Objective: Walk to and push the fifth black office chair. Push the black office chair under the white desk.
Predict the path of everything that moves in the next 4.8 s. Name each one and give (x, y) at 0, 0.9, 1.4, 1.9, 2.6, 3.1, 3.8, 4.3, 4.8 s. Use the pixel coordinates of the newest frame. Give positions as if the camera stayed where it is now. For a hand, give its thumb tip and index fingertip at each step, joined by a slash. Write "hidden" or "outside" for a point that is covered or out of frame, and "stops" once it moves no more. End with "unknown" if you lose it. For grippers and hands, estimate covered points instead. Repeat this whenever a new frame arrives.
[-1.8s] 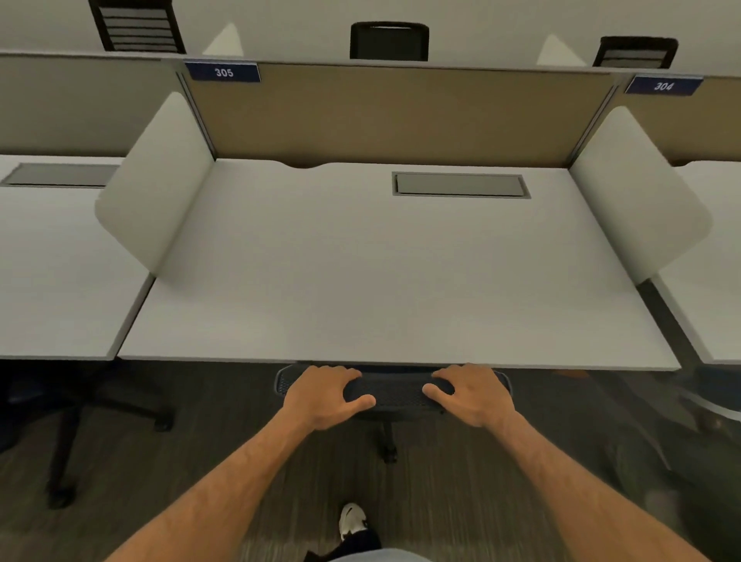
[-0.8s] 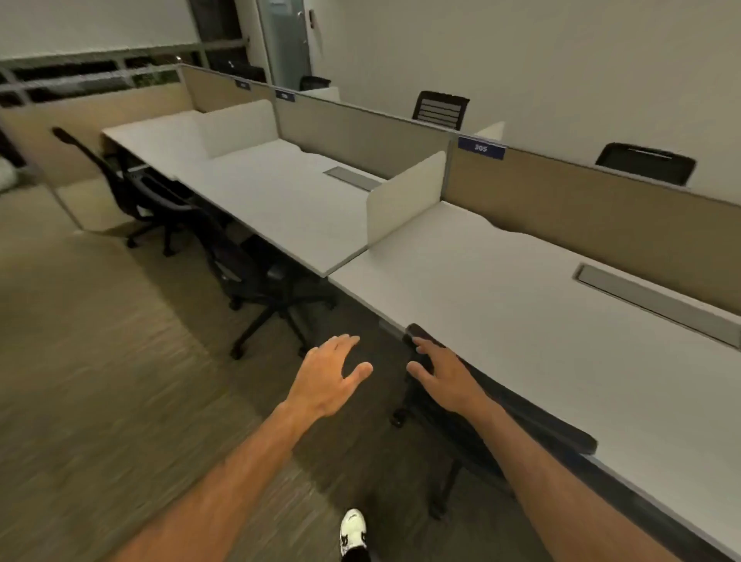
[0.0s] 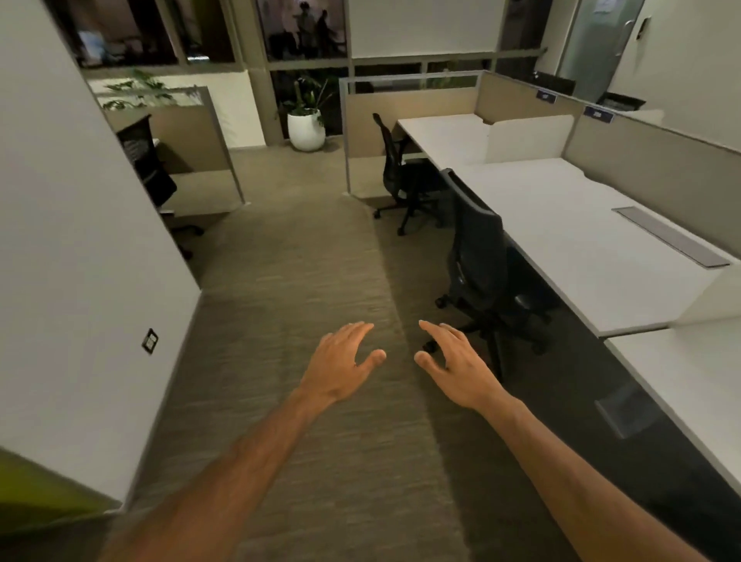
black office chair with grey trim: (486, 267) (486, 267) (486, 267) (486, 267) (486, 267) (480, 271) (484, 271) (495, 269) (501, 270)
left hand: (383, 349)/(370, 324) (323, 215)/(312, 204) (358, 189)/(355, 182) (427, 169)/(432, 165) (460, 180)/(471, 179) (457, 178)/(466, 183) (462, 178)/(472, 181) (479, 176)/(486, 179) (487, 178)/(493, 181)
right hand: (418, 352)/(424, 321) (333, 219)/(335, 202) (369, 181)/(374, 175) (434, 168)/(448, 164) (471, 194)/(486, 200) (468, 189)/(482, 199) (474, 188)/(487, 199) (490, 186)/(503, 197) (502, 187)/(513, 199)

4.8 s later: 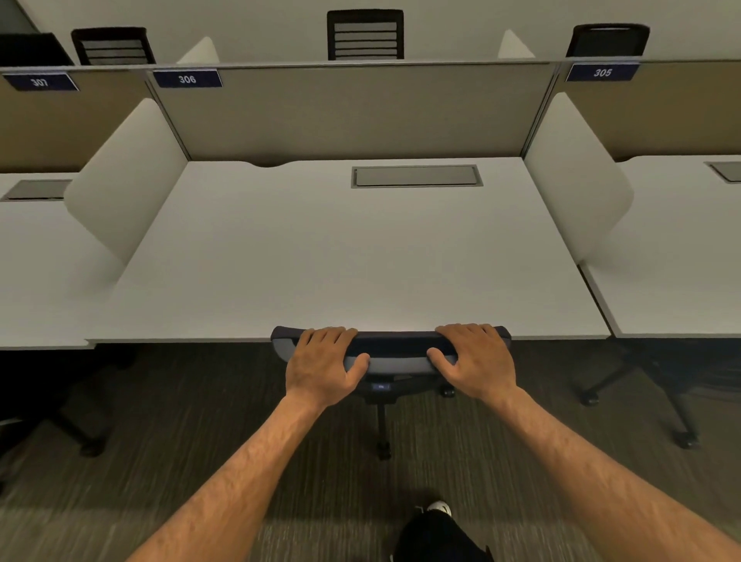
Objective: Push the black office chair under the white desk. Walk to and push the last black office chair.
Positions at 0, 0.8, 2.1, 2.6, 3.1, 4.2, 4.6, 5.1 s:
black office chair with grey trim: (390, 362) (380, 359) hidden hidden hidden hidden hidden (166, 371)
black mesh office chair: (32, 388) (32, 388) (32, 388) (32, 388) (32, 388) (32, 388) (32, 388) outside
left hand: (364, 352)/(349, 333) (325, 380)/(306, 346) outside unknown
right hand: (431, 346)/(442, 333) (383, 355)/(380, 336) outside outside outside outside outside outside

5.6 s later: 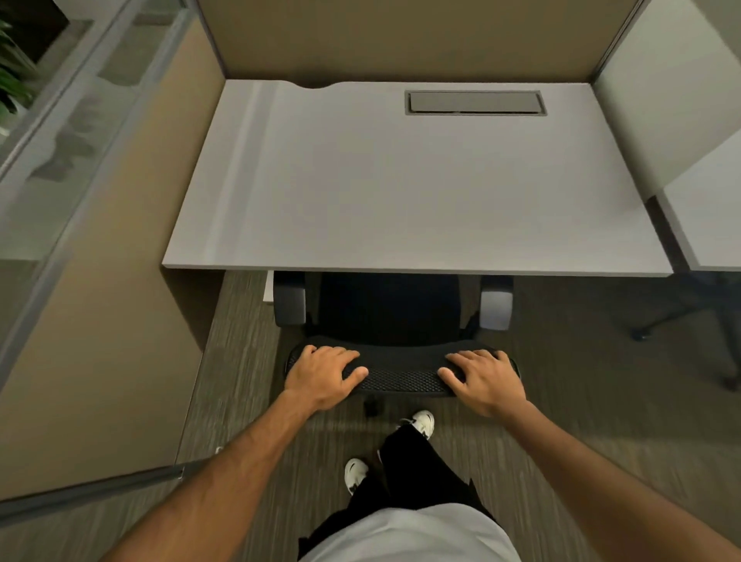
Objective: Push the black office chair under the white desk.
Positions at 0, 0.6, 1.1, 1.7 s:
black mesh office chair: (397, 345) (401, 330) (406, 317) (410, 320)
left hand: (364, 366)/(354, 351) (371, 323)/(359, 314) (384, 287)/(369, 282) (388, 280)/(373, 274)
right hand: (443, 366)/(449, 355) (443, 324)/(451, 319) (450, 282)/(457, 288) (451, 272)/(460, 277)

